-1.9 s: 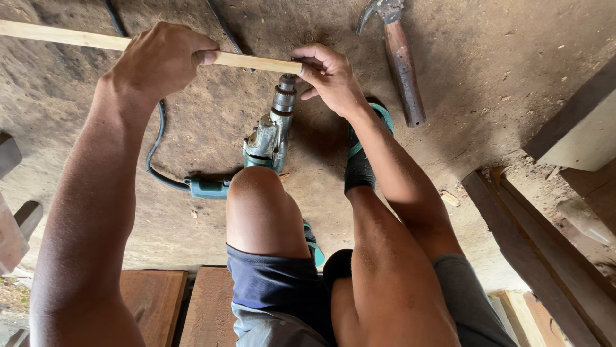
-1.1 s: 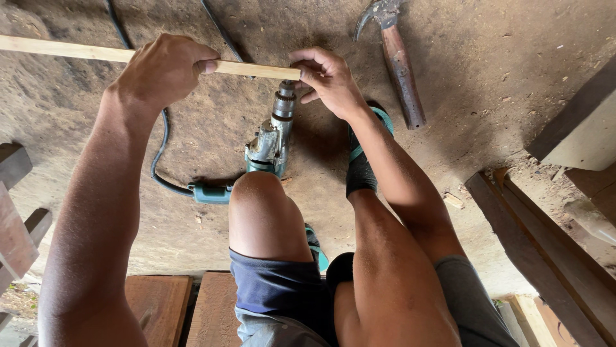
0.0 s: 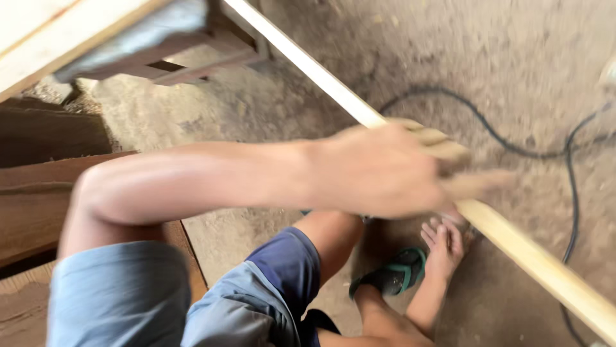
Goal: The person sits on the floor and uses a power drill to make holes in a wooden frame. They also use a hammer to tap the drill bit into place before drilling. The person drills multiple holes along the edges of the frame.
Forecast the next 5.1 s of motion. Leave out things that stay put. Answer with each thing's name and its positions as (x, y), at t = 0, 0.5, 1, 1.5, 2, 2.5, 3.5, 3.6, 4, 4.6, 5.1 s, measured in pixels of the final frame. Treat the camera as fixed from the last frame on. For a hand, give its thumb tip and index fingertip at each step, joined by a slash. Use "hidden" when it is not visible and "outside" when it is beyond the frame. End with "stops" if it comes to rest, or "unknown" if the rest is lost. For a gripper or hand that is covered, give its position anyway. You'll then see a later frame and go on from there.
green and silver corded power drill: (366, 237) (366, 237) (366, 237) (384, 213) (379, 205) (385, 209) (388, 213) (391, 215) (387, 203) (383, 213) (381, 219)
claw hammer with wooden handle: (548, 225) (548, 225) (548, 225) (548, 225) (548, 225) (548, 225) (548, 225) (548, 225) (548, 225) (531, 244) (534, 256)
thin dark metal rod: (462, 145) (462, 145) (462, 145) (462, 145) (462, 145) (462, 145) (462, 145) (462, 145) (462, 145) (457, 177) (453, 193)
right hand: (443, 226)/(447, 216) (458, 240)/(460, 231) (463, 185)/(462, 178) (451, 180)/(450, 176) (445, 182)/(445, 178) (445, 180)/(444, 178) (441, 177)/(439, 179) (443, 175)/(440, 176) (443, 177)/(443, 178) (502, 257)/(519, 263) (495, 277)/(511, 279)

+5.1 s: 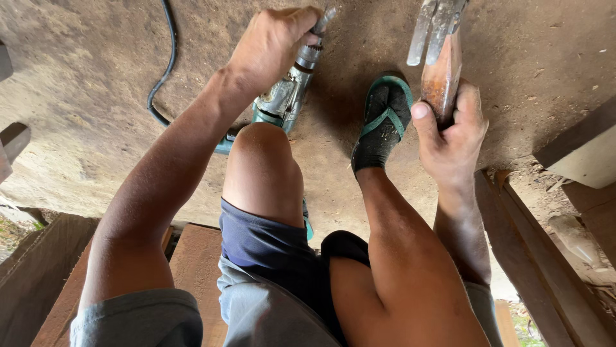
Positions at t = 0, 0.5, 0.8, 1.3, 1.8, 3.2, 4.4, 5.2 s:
green and silver corded power drill: (277, 106) (277, 104) (285, 103) (284, 105) (290, 103) (296, 114) (292, 100) (312, 111)
claw hammer with wooden handle: (443, 58) (511, 108) (437, 95) (439, 83) (397, 89) (455, 90) (467, 97) (481, 90)
thin dark metal rod: (321, 24) (323, 30) (325, 31) (328, 32) (337, 43) (344, 48) (334, 30) (360, 44)
left hand: (311, 35)/(313, 24) (306, 41)/(315, 32) (298, 28)/(300, 26) (318, 46)/(327, 30) (305, 44)/(320, 31) (335, 54)/(350, 45) (335, 62)/(317, 53) (351, 48)/(365, 47)
right hand: (417, 105)/(439, 95) (424, 136)/(478, 101) (407, 136)/(447, 100) (411, 133)/(455, 102) (397, 136)/(426, 108) (417, 137)/(477, 105) (431, 141)/(481, 109) (438, 137)/(500, 104)

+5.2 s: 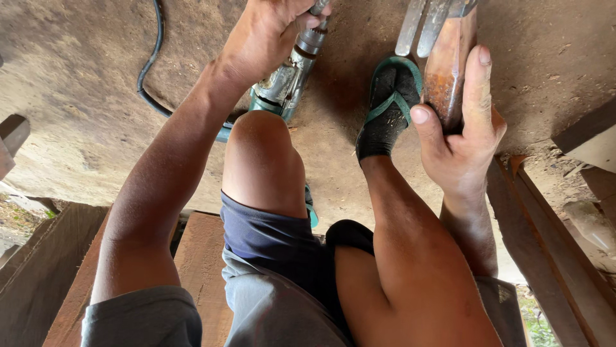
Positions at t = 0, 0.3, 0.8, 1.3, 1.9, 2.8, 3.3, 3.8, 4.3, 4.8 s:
claw hammer with wooden handle: (452, 46) (454, 48) (471, 54) (385, 69) (454, 81) (463, 59) (515, 81) (456, 76) (461, 72) (457, 62)
thin dark metal rod: (319, 7) (330, 12) (335, 13) (321, 12) (308, 12) (325, 11) (329, 23) (306, 13) (286, 5) (316, 5)
left hand: (311, 13)/(325, 9) (319, 16)/(331, 19) (323, 18)/(341, 16) (299, 25)/(331, 14) (320, 34)/(311, 10) (325, 27)/(328, 25) (322, 38)/(329, 22) (310, 29)/(290, 10) (299, 23)/(293, 21) (322, 12)/(329, 11)
right hand: (416, 109)/(484, 62) (420, 113)/(488, 63) (428, 120)/(506, 77) (402, 120)/(435, 71) (424, 131)/(482, 98) (421, 119)/(496, 75) (446, 136)/(487, 113) (423, 122)/(478, 81) (426, 124)/(486, 88) (418, 119)/(487, 76)

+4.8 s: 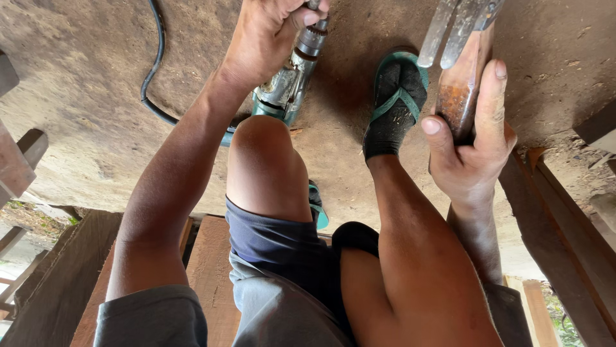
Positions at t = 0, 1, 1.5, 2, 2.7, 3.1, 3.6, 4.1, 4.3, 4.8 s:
green and silver corded power drill: (280, 94) (279, 88) (279, 85) (272, 87) (268, 86) stops
claw hammer with wooden handle: (467, 60) (450, 78) (455, 65) (454, 45) (514, 105) (530, 79) (451, 240) outside outside hidden
thin dark metal rod: (313, 5) (309, 5) (307, 5) outside (313, 4) outside (263, 189) (277, 178) (282, 202) (552, 48)
left hand: (320, 12)/(326, 11) outside (318, 42)/(302, 37) (301, 4)/(303, 5) (305, 23)/(315, 8) outside (271, 183)/(271, 171) (286, 180)/(288, 172) (295, 200)/(295, 186) (557, 84)/(546, 60)
right hand: (425, 121)/(500, 74) (412, 121)/(456, 71) (425, 122)/(486, 81) (415, 115)/(489, 63) (404, 130)/(456, 97) (465, 135)/(557, 91) (431, 275)/(484, 234) outside outside unknown

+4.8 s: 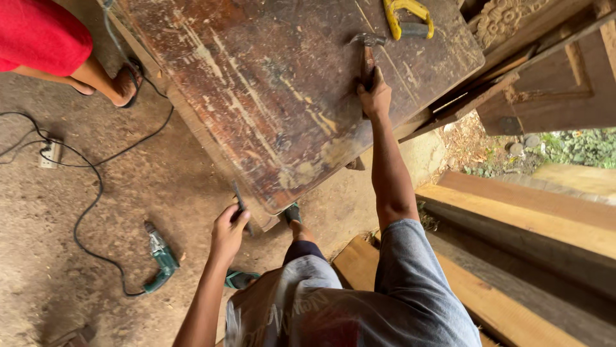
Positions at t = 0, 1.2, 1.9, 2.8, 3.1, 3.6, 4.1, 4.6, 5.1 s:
green and silver corded power drill: (163, 256) (163, 256) (163, 256) (232, 137) (222, 122) (156, 109) (83, 111) outside outside
claw hammer with wooden handle: (368, 67) outside hidden hidden hidden hidden hidden hidden hidden
thin dark metal rod: (240, 204) (359, 4) hidden hidden hidden hidden hidden hidden hidden
left hand: (248, 213)/(247, 207) (168, 121)/(167, 115) (165, 160)/(161, 155) (229, 132)/(213, 121) (171, 88)/(168, 89) (70, 66)/(94, 74) (6, 113)/(30, 116) outside outside
right hand: (361, 84)/(378, 62) outside/(376, 6) (233, 134)/(239, 115) (245, 129)/(258, 117) (202, 138)/(205, 115) (151, 129)/(154, 90) (53, 130)/(55, 113) outside outside

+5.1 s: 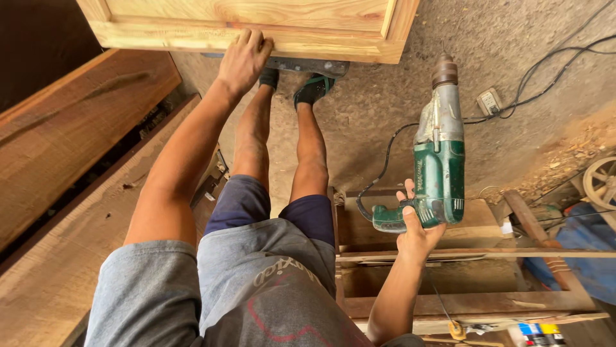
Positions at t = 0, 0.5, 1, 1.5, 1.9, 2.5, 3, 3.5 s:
thin pale wooden strip: (245, 29) (243, 31) (249, 32) (249, 29) (257, 27) (262, 36) (284, 30) (271, 25)
green and silver corded power drill: (440, 154) (435, 146) (439, 140) (435, 141) (437, 148) (428, 144) (415, 124) (417, 101)
left hand: (262, 52)/(270, 38) (264, 41)/(268, 28) (275, 41)/(276, 28) (267, 38)/(272, 27) (269, 36)/(270, 31) (308, 41)/(307, 35) (332, 33)/(335, 28) (334, 38)/(334, 37)
right hand: (407, 205)/(439, 182) (411, 203)/(439, 178) (412, 200)/(441, 174) (411, 200)/(439, 175) (407, 200)/(433, 176) (403, 197)/(427, 175) (397, 184)/(426, 155) (402, 173)/(433, 141)

